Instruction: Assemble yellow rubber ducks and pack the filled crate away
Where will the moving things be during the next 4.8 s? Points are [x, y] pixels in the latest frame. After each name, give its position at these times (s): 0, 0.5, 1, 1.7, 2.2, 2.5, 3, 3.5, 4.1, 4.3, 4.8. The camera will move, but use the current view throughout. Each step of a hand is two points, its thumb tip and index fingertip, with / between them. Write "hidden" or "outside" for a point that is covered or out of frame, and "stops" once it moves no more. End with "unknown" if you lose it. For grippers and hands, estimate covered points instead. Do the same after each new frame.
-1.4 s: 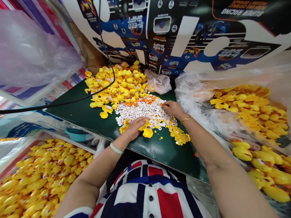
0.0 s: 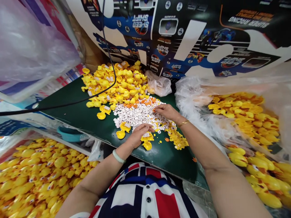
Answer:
yellow duck half shell with white insert: [147, 140] [151, 144] [149, 148] [152, 148] [154, 148] [153, 150] [160, 141] [153, 142] stops
small orange duck beak: [154, 111] [155, 121] [156, 134] [157, 138] [157, 132] [157, 134] [165, 127] [167, 131] [160, 139] stops
left hand: [150, 126]/[151, 127] [158, 131]/[156, 131] [157, 135]/[158, 131] [157, 141]/[159, 135] [156, 132]/[155, 132] [157, 136]/[155, 135] [155, 134]/[158, 133] [153, 134]/[157, 135] [152, 135]/[157, 134] [156, 137]/[159, 135] [153, 137]/[156, 134]
right hand: [155, 110]/[153, 111] [159, 130]/[157, 132] [161, 133]/[159, 133] [159, 139]/[158, 138] [157, 139]/[157, 129] [158, 137]/[157, 131] [167, 128]/[164, 125] [167, 134]/[164, 126] [162, 143]/[158, 137] stops

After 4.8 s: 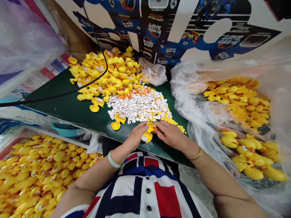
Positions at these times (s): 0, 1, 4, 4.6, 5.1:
yellow duck half shell with white insert: [148, 133] [138, 133] [145, 125] [141, 131] [144, 130]
small orange duck beak: [155, 128] [144, 126] [146, 117] hidden hidden
left hand: [148, 126]/[151, 123] [139, 123]/[144, 120] [139, 113]/[146, 115] [133, 115]/[149, 118] [137, 117]/[150, 121]
right hand: [157, 131]/[153, 126] [151, 127]/[150, 126] unknown

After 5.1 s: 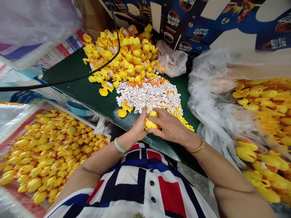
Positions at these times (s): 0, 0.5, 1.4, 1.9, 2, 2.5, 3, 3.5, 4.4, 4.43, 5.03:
yellow duck half shell with white insert: [150, 122] [152, 123] [154, 124] [149, 118] [152, 117] [152, 121] [150, 123] [138, 114] hidden hidden hidden
plain yellow duck half shell: [152, 120] [154, 121] [156, 122] [150, 118] [152, 118] [154, 122] [151, 123] [139, 116] hidden hidden hidden
left hand: [144, 107]/[158, 114] [146, 108]/[158, 114] [157, 131]/[158, 114] [151, 119]/[149, 107] [153, 120]/[150, 107] [157, 110]/[154, 110] [151, 107]/[152, 111] [142, 103]/[138, 99] [118, 126]/[110, 111] [123, 125]/[116, 109] [101, 89]/[96, 83]
right hand: [151, 130]/[148, 121] [151, 131]/[149, 122] [155, 130]/[154, 120] [150, 129]/[155, 114] [149, 127]/[154, 116] [147, 127]/[155, 117] [154, 128]/[153, 117] [160, 133]/[159, 123] [154, 138]/[152, 133] [154, 138]/[152, 133] [157, 135]/[153, 134]

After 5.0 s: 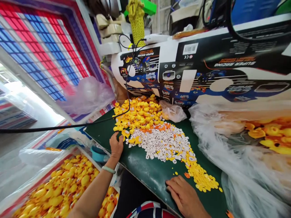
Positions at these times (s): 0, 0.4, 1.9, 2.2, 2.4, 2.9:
white power bank with black cable: [157, 38] [157, 38] [157, 38] [160, 34] [162, 31] outside
right hand: [170, 188]/[166, 186] [168, 194]/[167, 185] unknown

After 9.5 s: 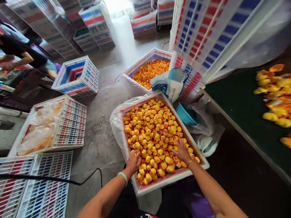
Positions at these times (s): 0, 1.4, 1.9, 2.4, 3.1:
left hand: [140, 161]/[141, 153] [137, 128]/[138, 124] [138, 129]/[138, 124] [136, 133]/[138, 129] [150, 155]/[151, 146]
right hand: [171, 149]/[173, 141] [157, 99]/[158, 95] [149, 104]/[150, 98] [153, 119]/[154, 113] [164, 117]/[165, 110]

